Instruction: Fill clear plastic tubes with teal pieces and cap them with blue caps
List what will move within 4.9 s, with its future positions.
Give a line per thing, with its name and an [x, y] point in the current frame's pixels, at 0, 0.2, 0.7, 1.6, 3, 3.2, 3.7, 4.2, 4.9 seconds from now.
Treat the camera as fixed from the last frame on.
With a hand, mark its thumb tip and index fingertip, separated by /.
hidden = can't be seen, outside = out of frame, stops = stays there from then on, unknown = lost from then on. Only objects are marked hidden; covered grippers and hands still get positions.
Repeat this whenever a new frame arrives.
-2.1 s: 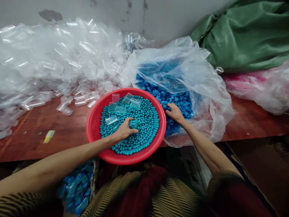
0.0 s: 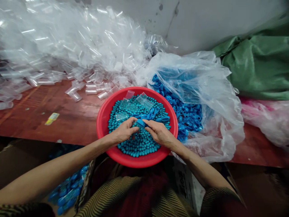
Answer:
clear plastic tube: [136, 125] [137, 125] [137, 125] [139, 126] [137, 126] [137, 127] hidden hidden [72, 133]
clear plastic tube: hidden hidden hidden hidden hidden hidden hidden [124, 128] [134, 127]
blue plastic cap: [141, 123] [140, 122] [141, 123] [143, 122] [141, 124] [139, 125] hidden hidden [80, 129]
left hand: [143, 128]/[140, 124] [144, 130]/[141, 124] [143, 128]/[141, 118] [143, 129]/[143, 116] [141, 128]/[142, 115] [143, 130]/[145, 119] [140, 127]/[141, 122] [79, 119]/[75, 108] [135, 132]/[134, 127]
right hand: [145, 128]/[139, 122] [146, 127]/[141, 123] [146, 126]/[142, 124] [148, 124]/[144, 123] [138, 133]/[138, 114] [132, 144]/[137, 114] [128, 138]/[131, 115] [149, 123]/[146, 124] [141, 130]/[141, 128]

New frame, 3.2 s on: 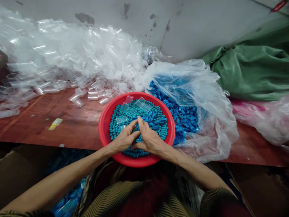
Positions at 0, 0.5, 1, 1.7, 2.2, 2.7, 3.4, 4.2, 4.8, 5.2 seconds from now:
clear plastic tube: [136, 129] hidden hidden [75, 135] stops
clear plastic tube: hidden hidden [124, 130] [134, 130] hidden hidden [138, 126] [138, 125] [137, 126] [136, 124]
blue plastic cap: [138, 127] hidden hidden [83, 132] stops
left hand: [142, 131]/[143, 121] [139, 128]/[140, 124] [83, 122]/[80, 112] [135, 134]/[134, 130] [139, 139]/[141, 134] [143, 136]/[141, 134] [144, 128]/[141, 127] [142, 128]/[142, 120] [142, 128]/[144, 120] [140, 127]/[142, 119]
right hand: [132, 145]/[136, 116] [128, 139]/[131, 117] [147, 126]/[145, 126] [140, 132]/[140, 130] [145, 131]/[145, 134] [141, 117]/[140, 113] [146, 126]/[141, 123] [145, 124]/[142, 124] [143, 126]/[142, 126] [142, 125]/[140, 126]

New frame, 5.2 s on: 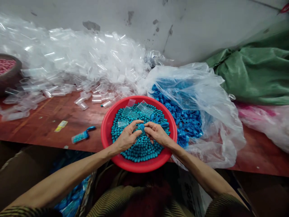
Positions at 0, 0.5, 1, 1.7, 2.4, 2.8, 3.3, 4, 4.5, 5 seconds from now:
clear plastic tube: [137, 128] [136, 126] [137, 128] [137, 129] [138, 129] [136, 128] [135, 127] [75, 131] stops
clear plastic tube: hidden hidden hidden hidden hidden hidden hidden [126, 134] [132, 131] [137, 129]
blue plastic cap: [141, 127] [142, 125] [142, 127] [141, 127] [142, 127] [141, 126] [138, 124] [82, 128] stops
left hand: [142, 131]/[144, 123] [141, 127]/[140, 122] [143, 130]/[141, 125] [142, 131]/[143, 125] [143, 132]/[143, 119] [143, 130]/[143, 121] [141, 127]/[141, 122] [112, 128]/[112, 127] [146, 134]/[145, 130] [144, 132]/[139, 129]
right hand: [143, 129]/[141, 130] [146, 124]/[147, 117] [144, 128]/[142, 121] [143, 130]/[141, 126] [145, 126]/[140, 126] [133, 142]/[141, 121] [132, 138]/[137, 121] [145, 129]/[143, 129] [154, 126]/[153, 128] [148, 128]/[145, 122]

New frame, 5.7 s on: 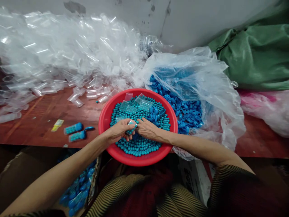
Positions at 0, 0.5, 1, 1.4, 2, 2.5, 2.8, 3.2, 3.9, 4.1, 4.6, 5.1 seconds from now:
clear plastic tube: [131, 125] [133, 123] [131, 121] [132, 123] [134, 124] [133, 124] [133, 124] [133, 123] [131, 120] [132, 122] [130, 119] [98, 117]
blue plastic cap: hidden [138, 121] [136, 119] [137, 121] [138, 123] [138, 122] [138, 123] [137, 121] [134, 117] [134, 120] [133, 116] [101, 111]
left hand: [139, 125]/[136, 125] [138, 126]/[136, 121] [138, 124]/[137, 115] [139, 124]/[138, 116] [139, 126]/[140, 119] [139, 125]/[140, 118] [139, 126]/[139, 119] [138, 124]/[137, 119] [136, 122]/[137, 112] [137, 122]/[138, 115] [136, 120]/[135, 111] [103, 114]/[103, 106]
right hand: [138, 129]/[139, 132] [142, 122]/[135, 120] [140, 122]/[137, 127] [141, 125]/[136, 127] [142, 127]/[140, 131] [142, 124]/[138, 128] [142, 126]/[140, 130] [140, 125]/[138, 126] [128, 135]/[132, 110] [129, 134]/[131, 109] [129, 132]/[132, 105] [135, 127]/[132, 109]

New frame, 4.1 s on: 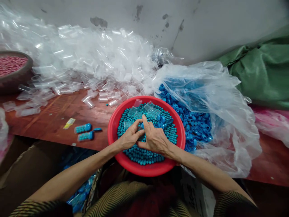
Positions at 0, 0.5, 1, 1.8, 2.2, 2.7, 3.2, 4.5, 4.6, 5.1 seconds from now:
clear plastic tube: [140, 128] [139, 125] [108, 120] [101, 121] stops
clear plastic tube: hidden hidden [135, 137] [140, 138] [145, 133] [150, 127] [148, 125] [145, 126] stops
blue plastic cap: [142, 126] [142, 122] [112, 114] [106, 118] stops
left hand: [146, 129]/[147, 122] [145, 127]/[144, 118] [114, 118]/[115, 110] [142, 135]/[141, 132] [142, 138]/[141, 139] [156, 128]/[153, 127] [155, 127]/[150, 124] [153, 129]/[151, 122] [153, 128]/[151, 123] [152, 128]/[150, 120]
right hand: [137, 140]/[141, 116] [136, 138]/[143, 111] [142, 134]/[142, 115] [142, 135]/[141, 133] [161, 123]/[157, 122] [163, 121]/[163, 121] [156, 124]/[151, 120] [152, 129]/[151, 132] [152, 129]/[151, 132] [155, 123]/[154, 111]

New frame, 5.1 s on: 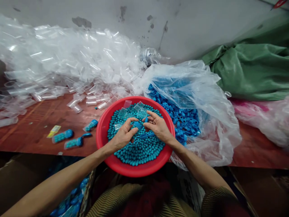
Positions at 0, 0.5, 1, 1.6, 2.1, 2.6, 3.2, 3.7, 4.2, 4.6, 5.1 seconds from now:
clear plastic tube: [135, 126] [136, 128] [129, 125] [103, 124] [82, 123] stops
clear plastic tube: [119, 126] [119, 126] [119, 126] [119, 126] [118, 123] hidden hidden hidden hidden [138, 126] [136, 132]
blue plastic cap: [137, 125] [137, 126] [131, 123] [103, 125] [79, 127] stops
left hand: [141, 129]/[139, 121] [143, 131]/[142, 124] [131, 127]/[131, 121] [97, 119]/[98, 113] [120, 124]/[119, 119] [126, 137]/[127, 134] [129, 141]/[128, 133] [135, 138]/[127, 138] [137, 134]/[136, 133] [145, 128]/[140, 127] [141, 132]/[139, 131]
right hand: [144, 124]/[143, 111] [133, 144]/[135, 116] [135, 139]/[136, 116] [139, 132]/[137, 130] [124, 129]/[123, 127] [145, 136]/[144, 133] [148, 135]/[147, 136] [147, 133]/[146, 133] [148, 131]/[147, 129] [152, 124]/[150, 119] [149, 124]/[147, 119]

